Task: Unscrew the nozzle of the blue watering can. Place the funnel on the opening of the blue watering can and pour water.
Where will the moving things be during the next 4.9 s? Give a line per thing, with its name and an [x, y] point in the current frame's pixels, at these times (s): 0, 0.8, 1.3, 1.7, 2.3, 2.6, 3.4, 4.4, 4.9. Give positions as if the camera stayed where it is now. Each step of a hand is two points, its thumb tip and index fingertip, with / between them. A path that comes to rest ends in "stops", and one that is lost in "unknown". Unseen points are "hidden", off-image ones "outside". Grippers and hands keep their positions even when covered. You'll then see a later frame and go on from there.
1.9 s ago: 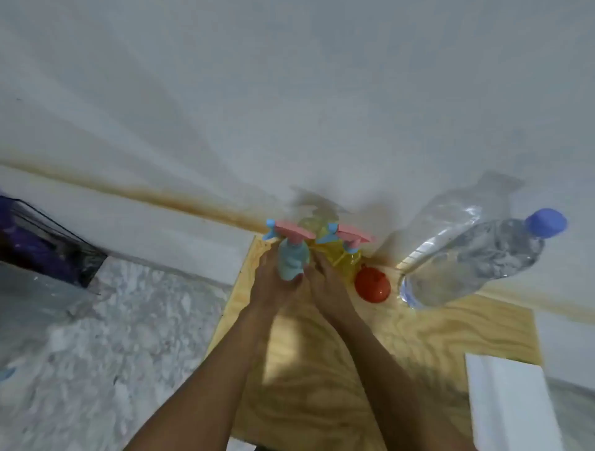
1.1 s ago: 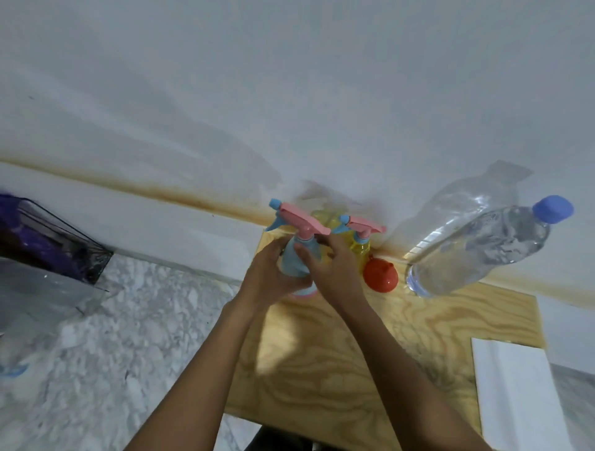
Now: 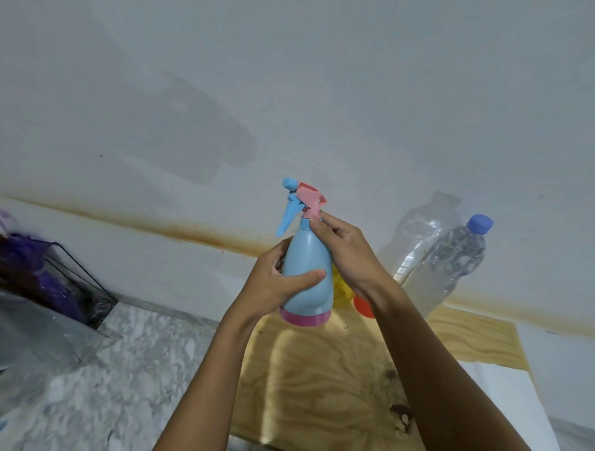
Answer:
light blue spray bottle body with pink base: [308, 275] [300, 279] [297, 281] [300, 283] [309, 300] [314, 321] [320, 349] [333, 355] [335, 355]
pink and blue spray nozzle with tube: [306, 198] [315, 199] [294, 202] [312, 208] [398, 186] [408, 239] [354, 332] [356, 339] [356, 339]
red plastic funnel: [364, 306] [364, 306] [364, 306] [364, 306] [364, 306] [364, 306] [364, 306] [371, 300] [374, 296]
left hand: [323, 272]/[314, 243] [321, 272]/[307, 240] [319, 278]/[299, 243] [321, 286]/[300, 247] [328, 312]/[309, 271] [332, 332]/[314, 297] [338, 360]/[319, 323] [351, 362]/[333, 331] [355, 362]/[338, 334]
right hand: [310, 219]/[299, 220] [304, 222]/[304, 218] [302, 226]/[304, 218] [304, 230]/[306, 222] [379, 206]/[374, 195] [400, 257]/[398, 246] [356, 339]/[361, 346] [374, 302]/[381, 293] [381, 292]/[380, 286]

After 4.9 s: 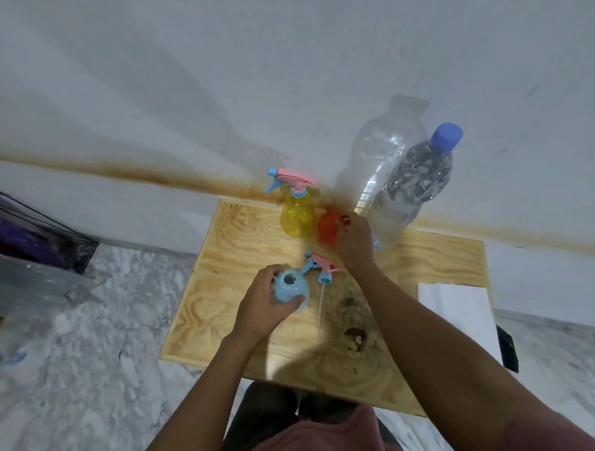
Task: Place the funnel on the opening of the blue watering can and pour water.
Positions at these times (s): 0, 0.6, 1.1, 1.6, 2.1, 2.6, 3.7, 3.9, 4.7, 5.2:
light blue spray bottle body with pink base: [291, 289] [299, 305] stops
red plastic funnel: [332, 228] [300, 262] [289, 276] [292, 272] [293, 277] stops
large clear plastic water bottle: [407, 191] [407, 191] [407, 191] [407, 191] [407, 191] [407, 191] [408, 250] [408, 267] [414, 283] [411, 280]
blue bottle cap: [446, 137] [446, 137] [446, 137] [446, 137] [446, 137] [446, 137] [447, 197] [446, 218] [468, 236] [469, 234]
left hand: [303, 299]/[286, 272] [282, 253]/[274, 223] [260, 250]/[265, 255] [261, 250]/[267, 262] [270, 256]/[271, 263] [435, 183]/[406, 144] [450, 241]/[427, 194] [448, 261]/[424, 209] [464, 275]/[447, 232] [460, 269]/[444, 230]
right hand: [341, 223]/[340, 215] [321, 235]/[313, 241] [318, 252]/[313, 248] [311, 264]/[310, 249] [322, 264]/[320, 251] [406, 205]/[449, 180] [408, 246]/[423, 239] [405, 264]/[424, 257] [437, 228]/[448, 215] [446, 236]/[436, 207]

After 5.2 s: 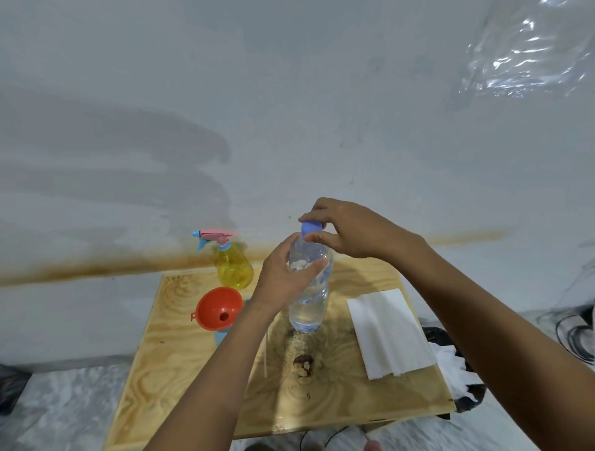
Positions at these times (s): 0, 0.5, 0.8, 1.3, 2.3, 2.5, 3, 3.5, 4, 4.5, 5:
large clear plastic water bottle: [309, 281] [309, 280] [308, 282] [309, 281] [310, 275] [310, 275] [309, 275] [308, 273] [297, 279] [288, 319] [293, 346]
blue bottle cap: [311, 228] [312, 227] [310, 228] [312, 225] [335, 331] [338, 345] stops
left hand: [327, 257]/[314, 236] [326, 258]/[317, 238] [326, 258]/[316, 237] [326, 258]/[317, 236] [327, 261]/[308, 235] [326, 262]/[310, 236] [311, 255]/[304, 232] [306, 256]/[302, 233] [257, 248]/[251, 230] [201, 302]/[196, 294] [197, 305]/[201, 298]
right hand: [304, 235]/[300, 220] [299, 226]/[304, 215] [309, 231]/[303, 221] [313, 232]/[298, 220] [332, 335]/[339, 318] [327, 286]/[340, 259] [296, 274]/[318, 235] [300, 258]/[317, 235] [282, 261]/[296, 224] [261, 294]/[265, 255] [259, 322]/[259, 284]

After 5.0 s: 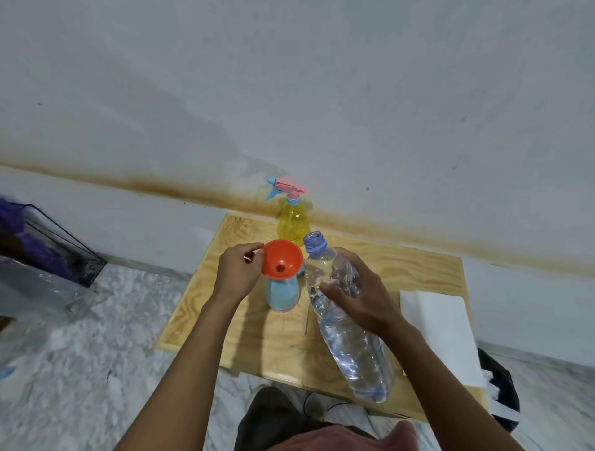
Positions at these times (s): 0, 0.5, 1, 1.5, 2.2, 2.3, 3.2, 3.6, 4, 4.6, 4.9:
large clear plastic water bottle: [347, 319] [344, 326] [349, 331] [348, 334] [350, 337] [350, 337] [344, 323] [370, 275] [381, 242] stops
right hand: [321, 286]/[330, 249] [311, 289]/[316, 256] [312, 293]/[316, 261] [311, 293]/[313, 263] [311, 293]/[312, 267] [310, 293]/[312, 266] [320, 289]/[324, 254] [370, 245]/[394, 217] [378, 217]/[412, 197] [379, 232]/[426, 221] [337, 260]/[350, 249]

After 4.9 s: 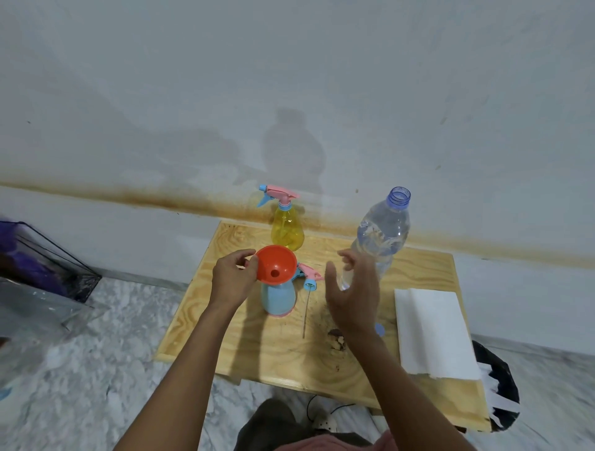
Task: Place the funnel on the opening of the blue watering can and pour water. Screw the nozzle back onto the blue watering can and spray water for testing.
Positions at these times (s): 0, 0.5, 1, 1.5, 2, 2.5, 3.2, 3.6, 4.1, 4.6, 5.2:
light blue spray bottle body with pink base: [279, 297] [275, 296] [277, 300] [277, 293] [278, 293] [278, 293] [278, 292] [277, 291] [278, 291] [276, 282] [261, 261]
pink and blue spray nozzle with tube: [309, 274] [309, 274] [309, 274] [309, 274] [309, 274] [309, 274] [306, 270] [322, 229] [302, 239] [285, 246] [270, 203]
red plastic funnel: [275, 264] [276, 265] [283, 270] [330, 291] [336, 300] [332, 307] [326, 310] stops
left hand: [255, 255]/[256, 250] [262, 285]/[268, 265] [276, 288]/[275, 273] [279, 283]/[277, 271] [279, 284]/[278, 274] [279, 284]/[277, 273] [280, 299]/[276, 270] [282, 301]/[277, 271] [285, 302]/[278, 271] [283, 287]/[274, 256] [272, 258]/[272, 233]
right hand: [329, 262]/[341, 251] [289, 261]/[288, 263] [296, 265]/[293, 262] [347, 303]/[349, 308] [353, 323]/[346, 318] [347, 305]/[347, 302] [307, 278]/[316, 279] [315, 239]/[318, 234] [296, 248]/[299, 237] [282, 255]/[275, 246] [264, 220]/[269, 212]

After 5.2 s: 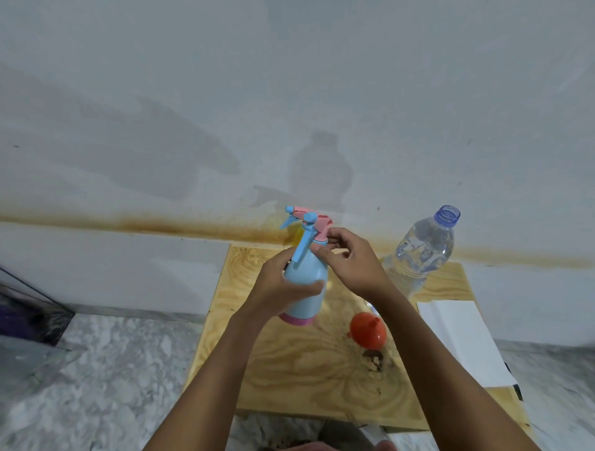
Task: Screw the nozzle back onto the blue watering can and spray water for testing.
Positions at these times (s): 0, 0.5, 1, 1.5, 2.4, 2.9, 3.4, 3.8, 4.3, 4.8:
light blue spray bottle body with pink base: [304, 286] [304, 273] [306, 274] [305, 275] [301, 283] [307, 292] [306, 297] [308, 315] [322, 331] [314, 326]
pink and blue spray nozzle with tube: [315, 227] [308, 205] [324, 204] [329, 209] [307, 213] [305, 220] [300, 226] [307, 247] [286, 277] [277, 277]
left hand: [323, 284]/[316, 257] [323, 272]/[316, 239] [324, 272]/[314, 234] [328, 271]/[317, 233] [320, 279]/[311, 250] [322, 286]/[317, 258] [318, 303]/[308, 264] [290, 314]/[283, 289] [270, 333]/[247, 305] [271, 334]/[247, 304]
right hand: [313, 244]/[316, 236] [310, 233]/[314, 222] [311, 229]/[310, 219] [307, 231]/[311, 222] [303, 230]/[296, 234] [303, 237]/[296, 243] [297, 248]/[298, 248] [290, 254]/[282, 254] [280, 281]/[272, 278] [277, 285]/[263, 282]

